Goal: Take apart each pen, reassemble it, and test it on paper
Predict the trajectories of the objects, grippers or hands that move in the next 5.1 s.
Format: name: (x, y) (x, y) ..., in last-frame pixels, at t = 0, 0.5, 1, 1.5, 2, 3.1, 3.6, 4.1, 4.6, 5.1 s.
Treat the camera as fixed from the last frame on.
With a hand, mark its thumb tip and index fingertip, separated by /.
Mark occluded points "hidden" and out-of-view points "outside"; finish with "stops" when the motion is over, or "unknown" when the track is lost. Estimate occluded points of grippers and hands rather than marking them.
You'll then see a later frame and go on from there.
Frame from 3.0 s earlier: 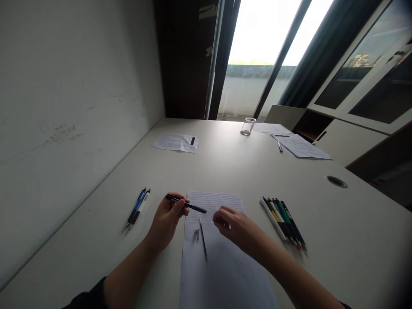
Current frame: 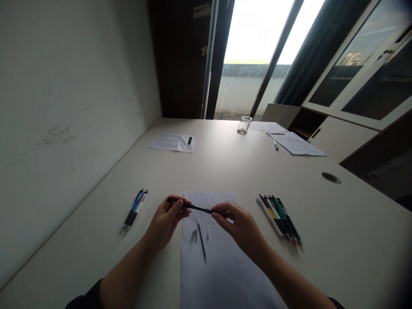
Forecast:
black pen barrel: (186, 205) (183, 205) (184, 205) (184, 204) (194, 214) (231, 235) (235, 241) stops
black rubber pen grip: (209, 211) (220, 227) (217, 231) stops
left hand: (182, 202)/(183, 201) (178, 198)/(180, 198) (178, 198)/(180, 198) (177, 197)/(180, 198) (185, 204)/(186, 203) (189, 220)/(195, 208) stops
right hand: (215, 214)/(214, 212) (225, 234)/(216, 233) (218, 235)/(214, 230) (220, 234)/(215, 221) (215, 231)/(210, 221) (241, 267)/(232, 261) (246, 238)/(238, 225) (247, 236)/(239, 227) (246, 235)/(239, 231) (245, 245)/(236, 242)

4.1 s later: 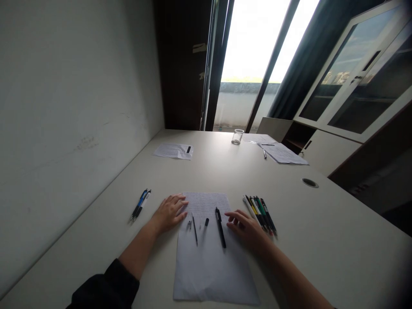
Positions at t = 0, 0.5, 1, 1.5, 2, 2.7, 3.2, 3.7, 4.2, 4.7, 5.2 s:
black pen barrel: (220, 227) (220, 227) (220, 227) (222, 226) (220, 226) (226, 224) (231, 232) (235, 228) (223, 209) (204, 223) (195, 210)
left hand: (186, 213)/(190, 203) (186, 213)/(190, 204) (186, 213)/(190, 204) (186, 213)/(190, 203) (186, 213)/(190, 204) (186, 213)/(190, 203) (186, 213)/(190, 203) (186, 212)/(190, 204) (187, 208)/(192, 200) (199, 226)/(205, 217) (191, 211)/(193, 209)
right hand: (230, 223)/(225, 217) (230, 222)/(225, 220) (228, 229)/(222, 228) (221, 237)/(218, 233) (225, 237)/(218, 230) (233, 238)/(221, 227) (234, 241)/(227, 241) (237, 230)/(230, 229) (240, 222)/(233, 213) (219, 234)/(210, 226) (215, 230)/(208, 217)

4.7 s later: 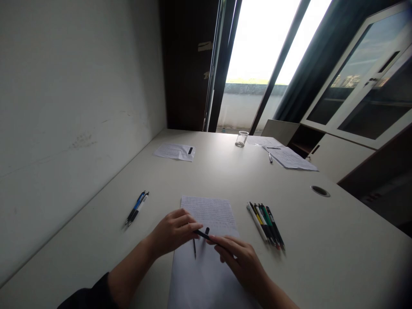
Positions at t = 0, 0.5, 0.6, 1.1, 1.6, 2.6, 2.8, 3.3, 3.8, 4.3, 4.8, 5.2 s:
black pen barrel: (202, 234) (193, 218) (193, 218) (193, 219) (194, 221) (195, 223) (197, 226) (197, 224) (190, 214) stops
black rubber pen grip: (207, 231) (207, 231) (207, 231) (217, 227) (219, 225) (217, 227) (214, 230) (211, 226) (203, 213) stops
small white plastic pen insert: (200, 233) (200, 233) (200, 233) (200, 233) (200, 233) (200, 233) (200, 233) (200, 233) (204, 229) (208, 225) (213, 221) (211, 218)
left hand: (196, 237)/(204, 228) (188, 219)/(191, 217) (189, 220)/(192, 218) (189, 221)/(192, 219) (191, 224)/(194, 221) (192, 227)/(196, 224) (193, 228)/(199, 225) (190, 224)/(204, 221) (187, 217)/(198, 211) stops
right hand: (219, 248)/(210, 238) (215, 241)/(207, 226) (214, 243)/(206, 229) (225, 233)/(222, 229) (228, 231)/(227, 226) (226, 232)/(225, 228) (223, 234)/(222, 231) (217, 231)/(215, 226) (206, 236)/(199, 231) (205, 235)/(204, 238) (216, 222)/(217, 222) (215, 219)/(216, 219)

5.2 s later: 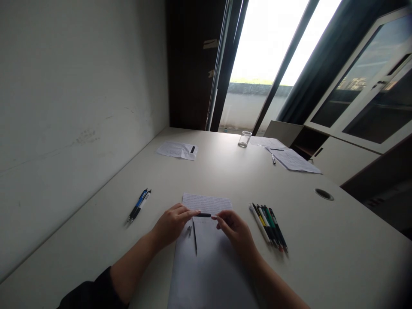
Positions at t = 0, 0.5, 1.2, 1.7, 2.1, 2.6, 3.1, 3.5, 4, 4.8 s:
black rubber pen grip: (205, 215) (206, 216) (199, 206) (199, 206) (199, 206) (199, 207) (200, 207) (201, 211) (200, 212) (203, 215)
thin ink refill: (195, 237) (195, 237) (195, 237) (202, 245) (201, 245) (204, 245) (205, 243) (222, 226) (226, 215) (214, 217)
right hand: (218, 219)/(219, 219) (215, 220)/(214, 218) (203, 245)/(195, 241) (204, 245)/(204, 247) (204, 244)/(204, 247) (206, 243)/(206, 247) (208, 244)/(201, 239) (220, 227)/(217, 226) (235, 220)/(233, 217) (220, 221)/(219, 217)

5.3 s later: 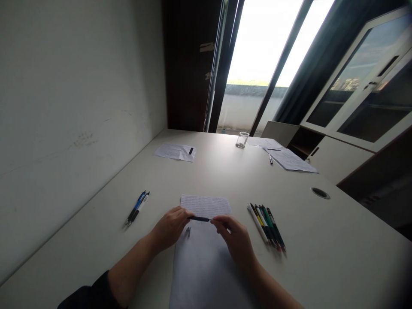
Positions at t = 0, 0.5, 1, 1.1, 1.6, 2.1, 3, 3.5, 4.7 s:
black rubber pen grip: (203, 219) (203, 218) (197, 210) stops
thin ink refill: (211, 221) (210, 218) (205, 210) (205, 211) (205, 211) (205, 210) (204, 210) (205, 210) hidden
small metal spring: (187, 232) (187, 232) hidden hidden hidden (211, 209) (208, 209) (207, 210) (206, 212)
left hand: (189, 220)/(196, 217) (188, 218)/(194, 216) (182, 216)/(189, 212) stops
right hand: (215, 222)/(215, 223) (214, 221)/(214, 225) (196, 240)/(191, 236) (194, 239)/(191, 238) (196, 235)/(197, 241) (217, 206)/(216, 209) (215, 208)/(215, 210) (213, 209)/(213, 210) (208, 214)/(208, 214)

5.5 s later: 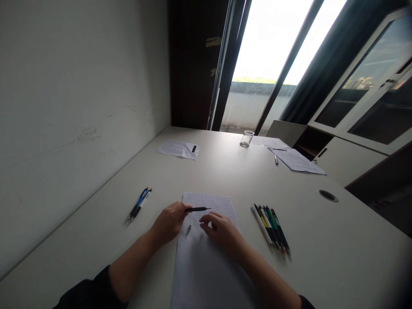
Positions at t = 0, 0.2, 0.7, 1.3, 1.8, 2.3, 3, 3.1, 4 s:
pen tip cone: (189, 227) (189, 227) (199, 218) (211, 206) (208, 209) (207, 210) (208, 213) (208, 213) (209, 216)
right hand: (203, 225)/(199, 224) (197, 233)/(188, 223) (196, 233)/(194, 234) (214, 208)/(212, 207) (212, 210)/(210, 209) (211, 211)/(209, 211) (209, 213)/(209, 213) (209, 213)/(209, 215) (210, 214)/(211, 225)

